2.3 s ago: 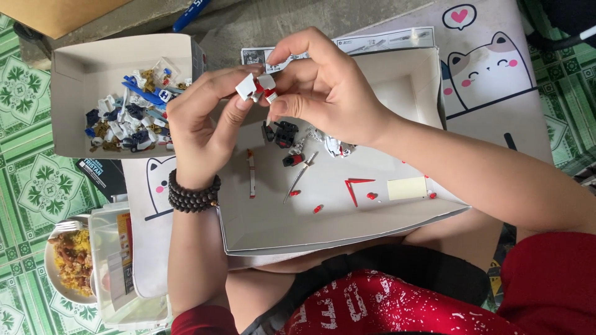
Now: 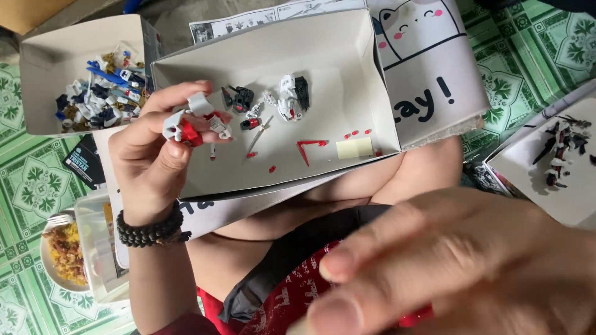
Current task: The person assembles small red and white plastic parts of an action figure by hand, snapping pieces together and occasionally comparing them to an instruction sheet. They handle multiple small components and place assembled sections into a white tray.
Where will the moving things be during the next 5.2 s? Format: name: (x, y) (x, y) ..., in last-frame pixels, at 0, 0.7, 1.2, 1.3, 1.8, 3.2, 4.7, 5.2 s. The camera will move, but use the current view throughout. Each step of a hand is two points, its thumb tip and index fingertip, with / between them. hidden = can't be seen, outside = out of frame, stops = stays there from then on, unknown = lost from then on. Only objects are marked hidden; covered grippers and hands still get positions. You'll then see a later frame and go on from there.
red and white figure arm with shoulder armor: (208, 114) (246, 57) (223, 54) (224, 57) (227, 58) (231, 55) (234, 49) (233, 68)
red and white figure arm with shoulder armor: (183, 129) (210, 83) (200, 56) (199, 59) (210, 67) (213, 73) (206, 70) (214, 73)
left hand: (185, 145)/(196, 128) (208, 102)/(214, 84) (193, 69)/(197, 48) (192, 71)/(189, 36) (216, 88)/(199, 40) (223, 85)/(193, 40) (221, 92)/(192, 49) (226, 97)/(201, 52)
right hand: (434, 274)/(423, 205) (249, 88)/(240, 78) (234, 78)/(211, 35) (236, 79)/(207, 27) (236, 80)/(208, 34) (243, 80)/(217, 28) (243, 85)/(223, 26) (242, 102)/(220, 50)

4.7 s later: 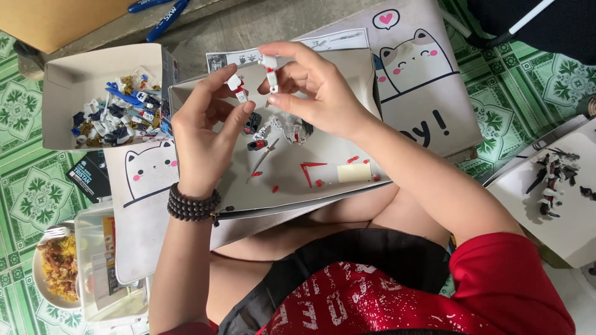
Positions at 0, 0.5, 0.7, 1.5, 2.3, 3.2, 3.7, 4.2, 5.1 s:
red and white figure arm with shoulder armor: (270, 73) (267, 88) (267, 89) (288, 103) (293, 64) (283, 83) (300, 67) stops
red and white figure arm with shoulder armor: (237, 88) (244, 92) (244, 93) (249, 98) (281, 112) stops
thin gray toy sword: (263, 159) (263, 159) (263, 159) (263, 159) (263, 159) (263, 159) (260, 148) (288, 173) (288, 173)
rounded white figure section with red accent: (294, 133) (294, 133) (294, 133) (294, 133) (294, 133) (294, 133) (258, 135) (289, 163) (289, 163)
left hand: (253, 108)/(234, 70) (257, 113)/(241, 73) (258, 113)/(242, 75) (256, 117)/(250, 78) (275, 145)/(275, 128) (260, 143)/(267, 129) (248, 143)/(252, 131) (238, 162)/(240, 153) (271, 134)/(280, 110)
right hand: (273, 104)/(263, 53) (270, 118)/(259, 73) (271, 119)/(261, 73) (289, 119)/(283, 90) (285, 80)/(282, 44) (279, 97)/(274, 82) (296, 84)/(296, 75) (293, 79)/(304, 71) (296, 77)/(306, 71)

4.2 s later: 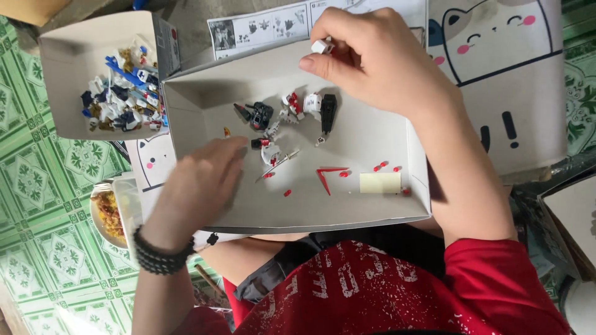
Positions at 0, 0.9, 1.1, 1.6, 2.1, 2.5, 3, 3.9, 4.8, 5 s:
red and white figure arm with shoulder armor: (322, 47) (315, 51) (315, 54) (313, 52) (310, 60) (306, 42) (307, 46) (312, 49) (310, 46) (304, 35)
tiny white figure hand piece: (320, 140) (320, 140) (320, 140) (320, 140) (298, 102) (272, 57) (286, 59) (298, 70) (300, 59) (292, 44)
left hand: (239, 170)/(241, 157) (277, 134)/(287, 102) (280, 128)/(284, 111) (239, 127)/(251, 97) (320, 138)/(319, 130) (266, 63)/(267, 55) (281, 75)/(281, 53) (296, 83)/(288, 74) (296, 70)/(293, 61) (292, 64)/(286, 44)
right hand: (301, 66)/(318, 53) (306, 65)/(320, 56) (305, 66)/(319, 57) (308, 67)/(317, 57) (308, 74)/(304, 62) (312, 47)/(304, 42) (312, 54)/(309, 40) (312, 55)/(311, 50) (311, 53)/(304, 39) (306, 49)/(300, 29)

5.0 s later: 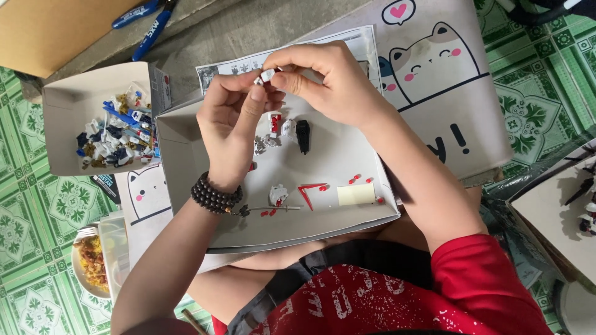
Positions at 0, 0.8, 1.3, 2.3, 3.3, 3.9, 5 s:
red and white figure arm with shoulder armor: (268, 75) (264, 80) (265, 80) (268, 79) (272, 93) (273, 89) (260, 80)
left hand: (261, 96)/(257, 83) (256, 96)/(255, 78) (257, 98)/(256, 81) (268, 100)/(260, 87) (266, 101)/(273, 83) (258, 97)/(275, 83) (252, 92)/(250, 76)
right hand: (270, 85)/(265, 71) (277, 85)/(270, 62) (275, 87)/(265, 58) (280, 84)/(273, 66) (283, 90)/(264, 82) (276, 101)/(274, 78) (278, 103)/(287, 89)

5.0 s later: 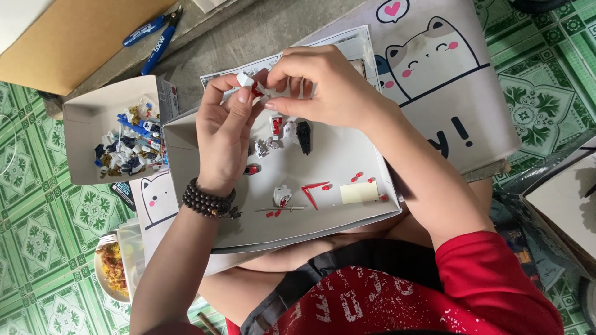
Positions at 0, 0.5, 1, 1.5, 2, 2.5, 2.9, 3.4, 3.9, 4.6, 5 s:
left hand: (245, 98)/(243, 82) (222, 88)/(246, 65) (255, 102)/(248, 76) (269, 107)/(251, 75) (265, 105)/(251, 80) (259, 98)/(250, 78) (251, 99)/(238, 74) (260, 105)/(243, 74) (254, 101)/(245, 67) (254, 101)/(247, 69) (259, 105)/(248, 81)
right hand: (271, 107)/(278, 93) (273, 103)/(281, 101) (274, 105)/(284, 102) (278, 107)/(281, 103) (291, 102)/(279, 99) (290, 112)/(289, 111) (274, 111)/(275, 112) (276, 108)/(277, 108) (275, 108)/(277, 108) (277, 112)/(277, 115) (270, 107)/(274, 109)

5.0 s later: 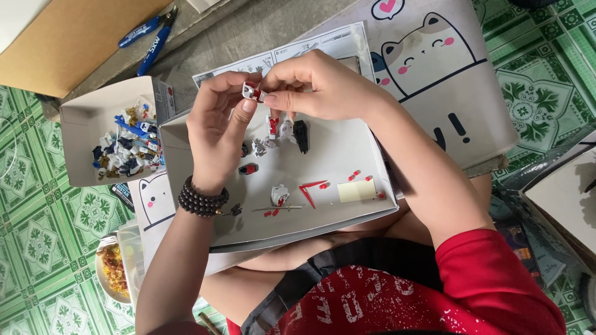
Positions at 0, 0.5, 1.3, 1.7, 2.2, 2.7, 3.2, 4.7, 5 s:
red and white figure arm with shoulder armor: (252, 92) (251, 88) (260, 79) (262, 78) (264, 91) (260, 95) (256, 90) (263, 94) (266, 96)
tiny white figure hand piece: hidden hidden hidden (274, 93) (277, 104) hidden hidden (279, 104) (281, 106)
left hand: (257, 104)/(245, 80) (256, 102)/(242, 87) (251, 103)/(248, 67) (253, 103)/(248, 67) (260, 104)/(252, 85) (253, 105)/(248, 86) (253, 103)/(248, 86) (260, 106)/(252, 75) (265, 110)/(254, 79)
right hand: (267, 106)/(271, 108) (269, 102)/(269, 99) (272, 90)/(271, 94) (276, 85)/(279, 95) (278, 94)/(275, 107) (273, 106)/(271, 108) (272, 107)/(273, 95) (279, 93)/(266, 103) (280, 95)/(270, 108)

